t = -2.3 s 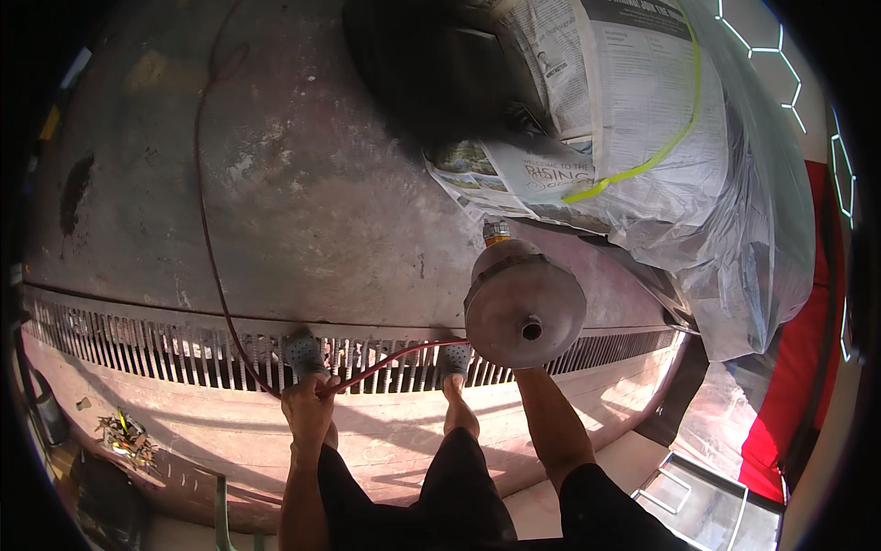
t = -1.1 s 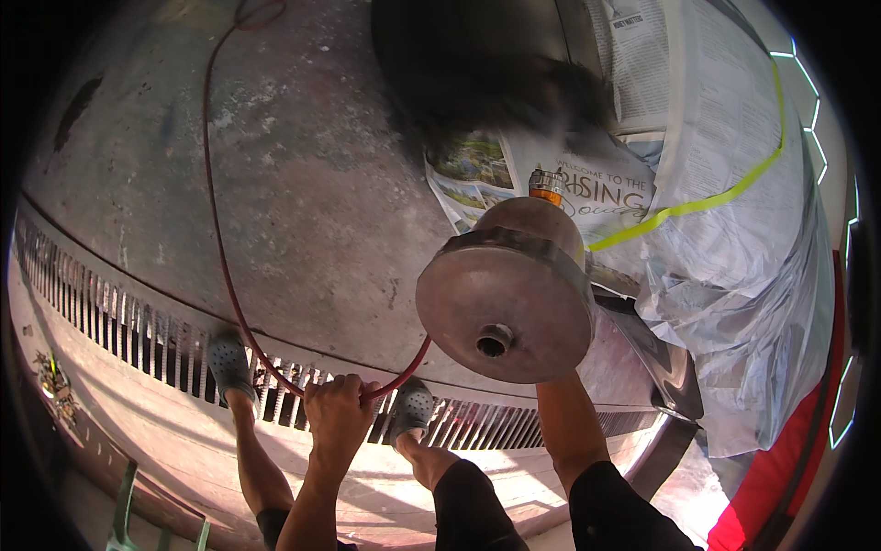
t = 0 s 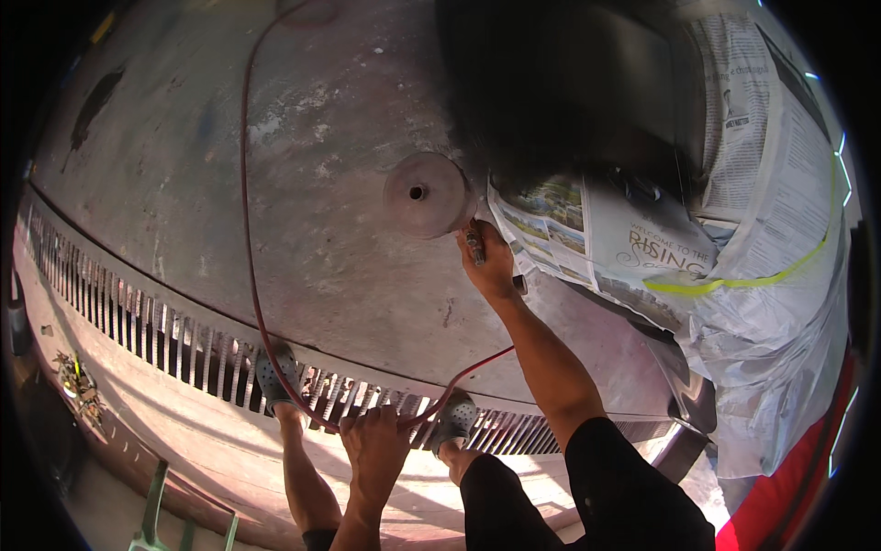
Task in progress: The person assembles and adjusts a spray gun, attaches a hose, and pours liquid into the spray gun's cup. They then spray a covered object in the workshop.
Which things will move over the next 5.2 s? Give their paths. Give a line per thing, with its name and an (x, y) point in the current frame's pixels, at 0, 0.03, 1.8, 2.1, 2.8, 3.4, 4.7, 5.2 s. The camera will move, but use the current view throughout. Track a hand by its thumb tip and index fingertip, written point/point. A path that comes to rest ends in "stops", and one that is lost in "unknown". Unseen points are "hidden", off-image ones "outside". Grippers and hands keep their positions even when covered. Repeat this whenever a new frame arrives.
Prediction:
orange spray gun with paint cup: (438, 207) (439, 208) (373, 168) (381, 154) (427, 192) (396, 97) (439, 130) (462, 154)
red air hose: (306, 410) (302, 412) (102, 90) (157, 65) (202, 63) (164, 101) (164, 125) (172, 120)
right hand: (461, 233)/(473, 221) (462, 237)/(475, 224) (353, 154)/(345, 147) (370, 147)/(365, 135) (415, 180)/(406, 170) (382, 88)/(370, 95) (420, 117)/(404, 134) (445, 143)/(430, 156)

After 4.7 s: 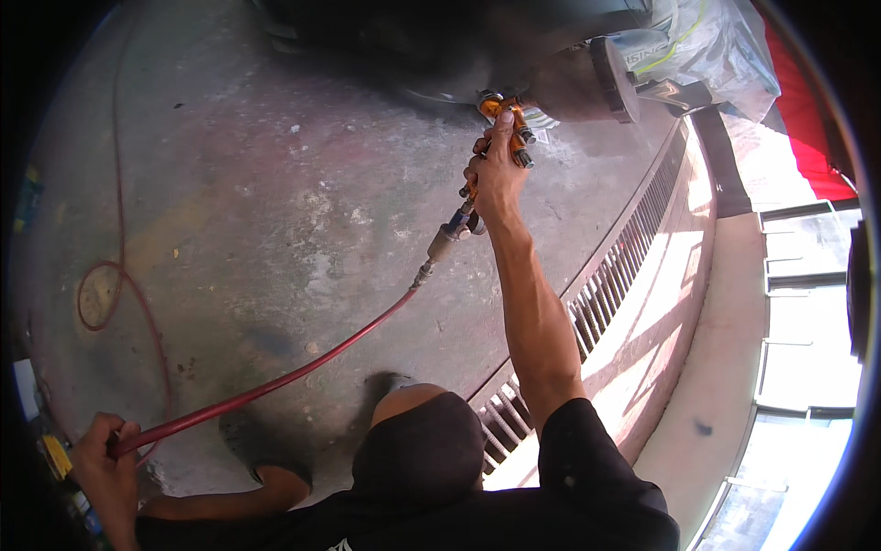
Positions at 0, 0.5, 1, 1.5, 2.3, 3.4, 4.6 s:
orange spray gun with paint cup: (520, 110) (554, 111) (503, 70) (592, 103) (561, 52) (584, 20) (628, 8)
red air hose: (278, 383) (279, 369) (289, 390) (291, 355) (298, 377) (313, 378) (331, 392)
left hand: (123, 425)/(116, 438) (126, 424)/(119, 431) (128, 429)/(123, 436) (133, 421)/(128, 426) (132, 422)/(126, 427) (143, 403)/(133, 412) (141, 393)/(131, 399)
right hand: (506, 113)/(484, 136) (543, 114)/(519, 132) (490, 76)/(469, 104) (582, 103)/(561, 115) (554, 62)/(523, 92) (576, 30)/(541, 56) (627, 14)/(589, 38)

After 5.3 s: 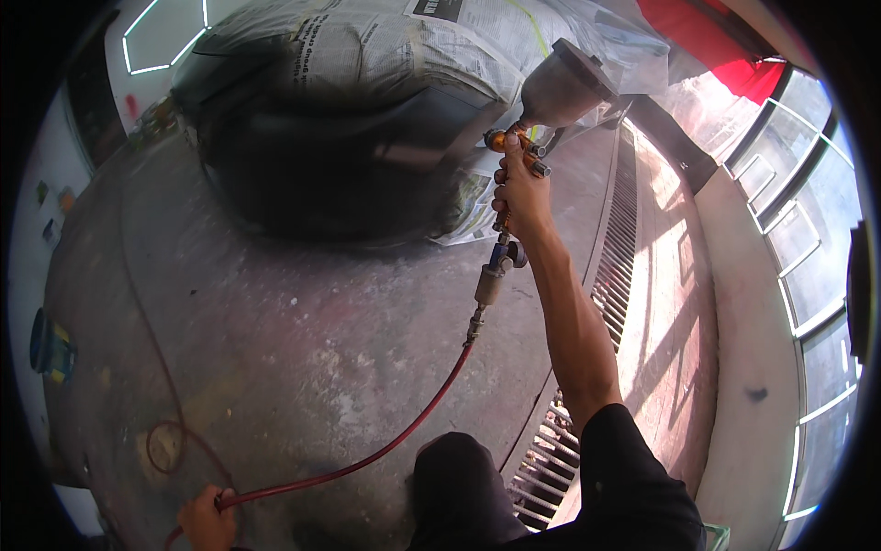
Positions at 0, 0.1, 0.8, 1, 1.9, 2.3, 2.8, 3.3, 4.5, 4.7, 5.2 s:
orange spray gun with paint cup: (523, 129) (501, 122) (501, 95) (533, 111) (468, 290) (238, 376) (161, 378) (199, 389) (196, 405) stops
red air hose: (369, 460) (367, 468) (381, 476) (390, 465) (159, 488) stops
left hand: (228, 497)/(218, 505) (228, 498)/(218, 506) (231, 495)/(221, 502) (232, 493)/(221, 500) (310, 463)/(276, 417) (310, 417)/(284, 385) (190, 393)/(187, 382) (208, 410)/(232, 404) (208, 427)/(234, 417) (202, 431)/(229, 428) (194, 430)/(217, 441)
right hand: (512, 136)/(501, 161) (492, 128)/(484, 157) (501, 97)/(491, 130) (530, 111)/(521, 143) (412, 323)/(419, 316) (261, 459)/(282, 381) (262, 414)/(274, 416) (233, 393)/(230, 381) (249, 403)/(246, 389) (244, 410)/(245, 391) (246, 410)/(254, 393)

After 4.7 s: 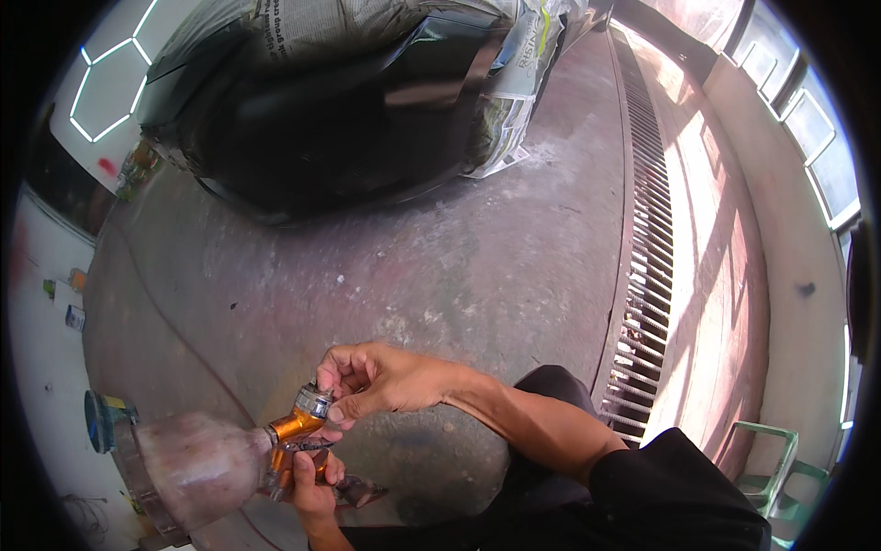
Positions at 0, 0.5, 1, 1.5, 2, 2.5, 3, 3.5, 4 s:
orange spray gun with paint cup: (273, 435) (271, 435) (272, 439) (275, 452) (267, 457) (272, 452) (275, 428) (353, 328) (434, 241)
left hand: (291, 454)/(318, 439) (282, 457)/(310, 457) (286, 460)/(314, 460) (293, 471)/(317, 467) (281, 479)/(309, 465) (283, 475)/(308, 448) (290, 452)/(306, 430) (378, 325)/(387, 319) (456, 248)/(466, 245)
right hand: (333, 419)/(328, 397) (336, 419)/(339, 397) (340, 421)/(345, 399) (346, 436)/(350, 411) (326, 439)/(320, 421) (325, 423)/(316, 414) (334, 388)/(337, 382) (491, 477)/(478, 461) (557, 489)/(533, 469)

